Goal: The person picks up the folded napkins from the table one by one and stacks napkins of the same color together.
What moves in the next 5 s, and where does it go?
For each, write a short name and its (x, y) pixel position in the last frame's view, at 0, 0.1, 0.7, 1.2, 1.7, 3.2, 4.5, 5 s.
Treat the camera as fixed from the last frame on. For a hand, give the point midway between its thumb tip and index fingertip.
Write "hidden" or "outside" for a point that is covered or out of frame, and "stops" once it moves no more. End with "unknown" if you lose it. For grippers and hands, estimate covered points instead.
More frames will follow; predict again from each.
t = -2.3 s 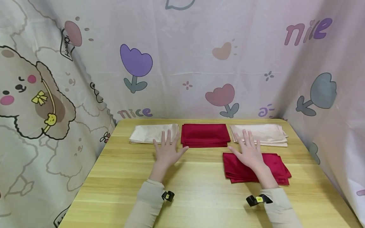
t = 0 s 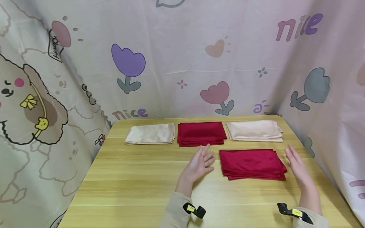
folded red napkin: (252, 164) (252, 164) (252, 164) (252, 164) (253, 164) (248, 163) (247, 161) (247, 159)
left hand: (203, 146) (204, 148) (212, 152) (216, 155) (221, 153) (224, 153) (229, 160) (227, 157)
right hand: (288, 149) (288, 150) (285, 153) (276, 154) (272, 158) (264, 155) (261, 160) (262, 158)

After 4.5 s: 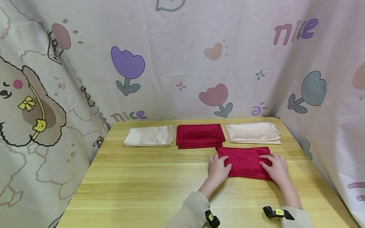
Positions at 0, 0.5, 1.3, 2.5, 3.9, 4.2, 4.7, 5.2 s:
folded red napkin: (245, 163) (245, 161) (240, 158) (229, 155) (217, 149) (215, 148) (214, 146) (210, 143)
left hand: (227, 162) (226, 159) (220, 156) (208, 152) (195, 146) (194, 145) (192, 142) (189, 139)
right hand: (259, 162) (260, 160) (257, 158) (245, 156) (233, 149) (232, 148) (229, 146) (226, 144)

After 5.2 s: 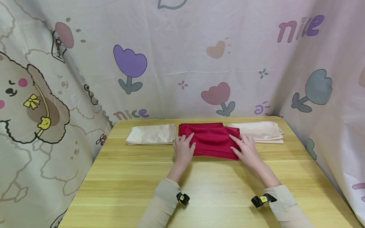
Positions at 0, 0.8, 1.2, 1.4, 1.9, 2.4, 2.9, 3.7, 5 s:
folded red napkin: (212, 142) (208, 138) (207, 134) (207, 133) (206, 131) (204, 130) (202, 129) (201, 130) (199, 132)
left hand: (191, 138) (188, 134) (187, 132) (187, 130) (186, 128) (185, 128) (184, 129) (184, 129) (183, 132)
right hand: (228, 143) (223, 138) (222, 134) (222, 133) (220, 131) (218, 129) (216, 129) (213, 130) (211, 131)

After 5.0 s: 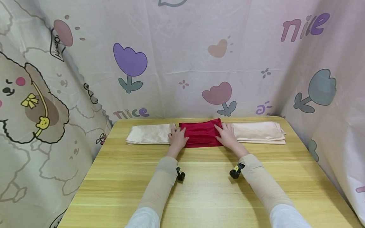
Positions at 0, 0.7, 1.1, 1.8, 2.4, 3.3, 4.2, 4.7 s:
right hand: (212, 131) (213, 133) (214, 133) (218, 133) (222, 134) (238, 132) (260, 131) (272, 128)

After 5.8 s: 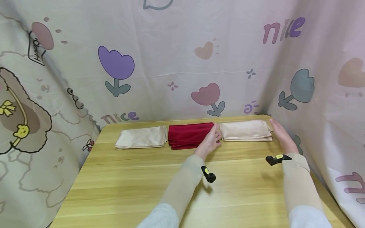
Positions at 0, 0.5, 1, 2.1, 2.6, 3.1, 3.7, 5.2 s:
folded pale pink napkin: (246, 130) (246, 130) (246, 130) (244, 130) (245, 131) (244, 132) (245, 132) (238, 133)
left hand: (215, 124) (218, 124) (221, 125) (228, 128) (230, 132) (231, 133) (230, 132) (219, 133)

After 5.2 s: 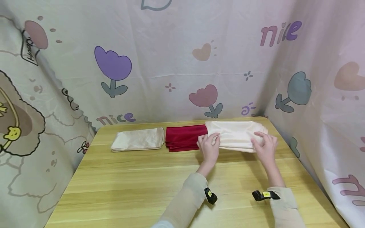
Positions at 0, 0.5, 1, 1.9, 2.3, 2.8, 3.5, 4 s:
folded pale pink napkin: (236, 136) (229, 136) (223, 136) (209, 136) (201, 137) (193, 137) (181, 136) (172, 136)
left hand: (217, 135) (209, 137) (201, 136) (187, 138) (180, 139) (171, 139) (158, 138) (150, 137)
right hand: (252, 137) (245, 138) (239, 139) (224, 138) (217, 137) (208, 137) (195, 137) (187, 137)

